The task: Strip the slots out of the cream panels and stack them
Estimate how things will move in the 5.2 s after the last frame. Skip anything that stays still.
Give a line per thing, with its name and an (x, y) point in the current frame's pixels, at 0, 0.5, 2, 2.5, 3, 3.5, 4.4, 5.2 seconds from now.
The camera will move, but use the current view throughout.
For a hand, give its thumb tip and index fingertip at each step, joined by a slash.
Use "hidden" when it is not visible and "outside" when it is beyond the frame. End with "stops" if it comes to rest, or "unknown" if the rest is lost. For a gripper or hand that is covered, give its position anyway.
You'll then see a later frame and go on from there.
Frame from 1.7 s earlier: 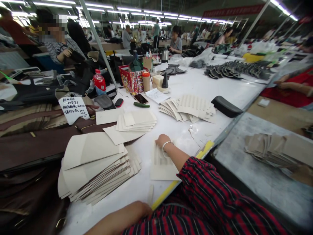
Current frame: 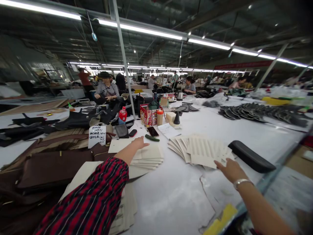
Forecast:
cream slotted panel: (191, 174) (203, 152) stops
cream slotted panel: (148, 151) (151, 159) (167, 231) (166, 228) (168, 229) (164, 229) (167, 228) (166, 225)
narrow cream strip: hidden hidden (184, 219) outside outside hidden hidden hidden
narrow cream strip: hidden hidden hidden hidden hidden (180, 220) (180, 216) outside
left hand: (150, 143)/(144, 138) (148, 154)/(141, 150) (183, 228)/(183, 203) outside/(182, 206) (178, 208)/(181, 202) (179, 198)/(179, 195) (171, 218)/(175, 202) outside/(175, 206)

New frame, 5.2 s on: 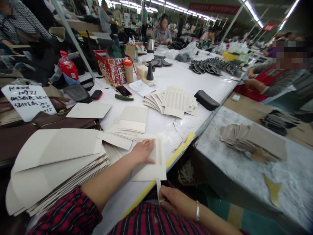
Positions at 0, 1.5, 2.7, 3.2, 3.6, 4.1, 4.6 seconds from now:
narrow cream strip: hidden (152, 150) (151, 149) (156, 190) (195, 160) hidden hidden
left hand: (153, 163)/(155, 145) (149, 158)/(151, 143) (146, 159)/(151, 142) (146, 158)/(150, 144) (144, 145)/(147, 140) (148, 141)/(149, 138) (149, 140)/(149, 139)
right hand: (162, 195)/(162, 195) (152, 147)/(153, 146) (153, 150)/(153, 148) (160, 198)/(158, 195) (200, 162)/(203, 160) (151, 139)/(153, 144) (151, 141)/(152, 144)

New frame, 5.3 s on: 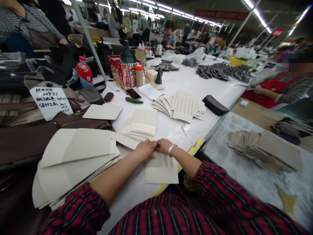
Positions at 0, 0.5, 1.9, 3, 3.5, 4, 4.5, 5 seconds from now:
narrow cream strip: (156, 153) (157, 193) hidden hidden hidden hidden hidden hidden
narrow cream strip: hidden hidden (153, 145) (153, 153) (149, 157) stops
left hand: (155, 159)/(157, 147) (154, 165)/(156, 149) (151, 161)/(152, 149) (149, 166)/(152, 147) (149, 164)/(151, 145) unknown
right hand: (158, 151)/(158, 150) (163, 205)/(161, 204) (155, 145)/(154, 141) (155, 153)/(155, 149) (154, 164)/(152, 161) (161, 154)/(160, 155) (152, 143)/(155, 143) (154, 142)/(155, 142)

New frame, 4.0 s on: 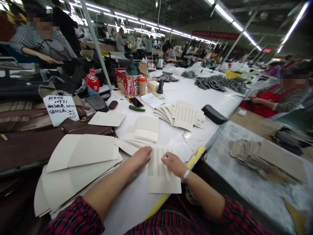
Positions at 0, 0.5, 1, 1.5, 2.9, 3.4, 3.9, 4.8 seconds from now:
cream slotted panel: (163, 170) (164, 174) (164, 172) (166, 171) (193, 116) stops
cream slotted panel: (147, 128) (147, 128) (147, 128) (147, 128) (148, 128) (145, 127) (161, 164) (161, 169)
narrow cream strip: (152, 163) (152, 163) (152, 162) (150, 196) hidden hidden hidden hidden
right hand: (163, 160)/(162, 161) (154, 150)/(157, 149) (156, 149)/(157, 148) (153, 151)/(155, 149) (210, 127)/(204, 130) (166, 140)/(165, 143) (173, 163)/(175, 164) (177, 157)/(178, 156)

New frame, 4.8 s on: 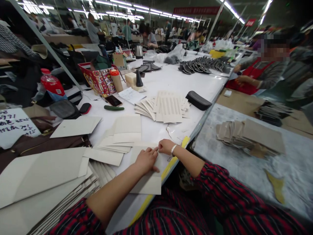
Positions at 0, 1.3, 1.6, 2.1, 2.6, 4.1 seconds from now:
cream slotted panel: (146, 170) (149, 176) stops
left hand: (158, 174)/(157, 157) (156, 153)/(157, 150) (158, 153)/(158, 151) (156, 158)/(158, 151) (155, 174)/(156, 160) (151, 154)/(153, 152)
right hand: (160, 156)/(161, 154) (161, 152)/(163, 154) (161, 153)/(162, 155) (161, 153)/(162, 156) (159, 155)/(158, 153) (155, 152)/(158, 157)

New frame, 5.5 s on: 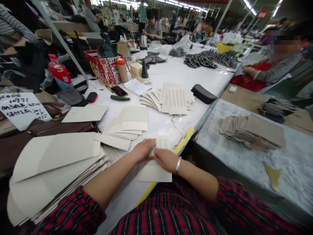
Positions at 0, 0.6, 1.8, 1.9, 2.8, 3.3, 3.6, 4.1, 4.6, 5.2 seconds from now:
narrow cream strip: (153, 152) (191, 174) hidden hidden hidden hidden hidden hidden hidden hidden
narrow cream strip: hidden hidden (154, 150) (156, 151) (153, 184) (199, 165) hidden hidden hidden hidden
narrow cream strip: hidden hidden hidden hidden hidden hidden (149, 153) (150, 151) (148, 152) (144, 146)
left hand: (154, 159)/(157, 144) (151, 147)/(153, 140) (151, 145)/(152, 139) (149, 152)/(150, 143) (149, 164)/(152, 145) (147, 144)/(149, 140) (147, 141)/(148, 139) (148, 140)/(148, 140) (144, 157)/(146, 147) (143, 163)/(146, 142)
right hand: (158, 162)/(157, 162) (202, 167)/(200, 166) (156, 140)/(157, 146) (157, 140)/(158, 146) (152, 197)/(152, 196) (206, 158)/(206, 157) (157, 141)/(159, 147) (151, 140)/(153, 145) (151, 140)/(153, 141) (148, 153)/(146, 151)

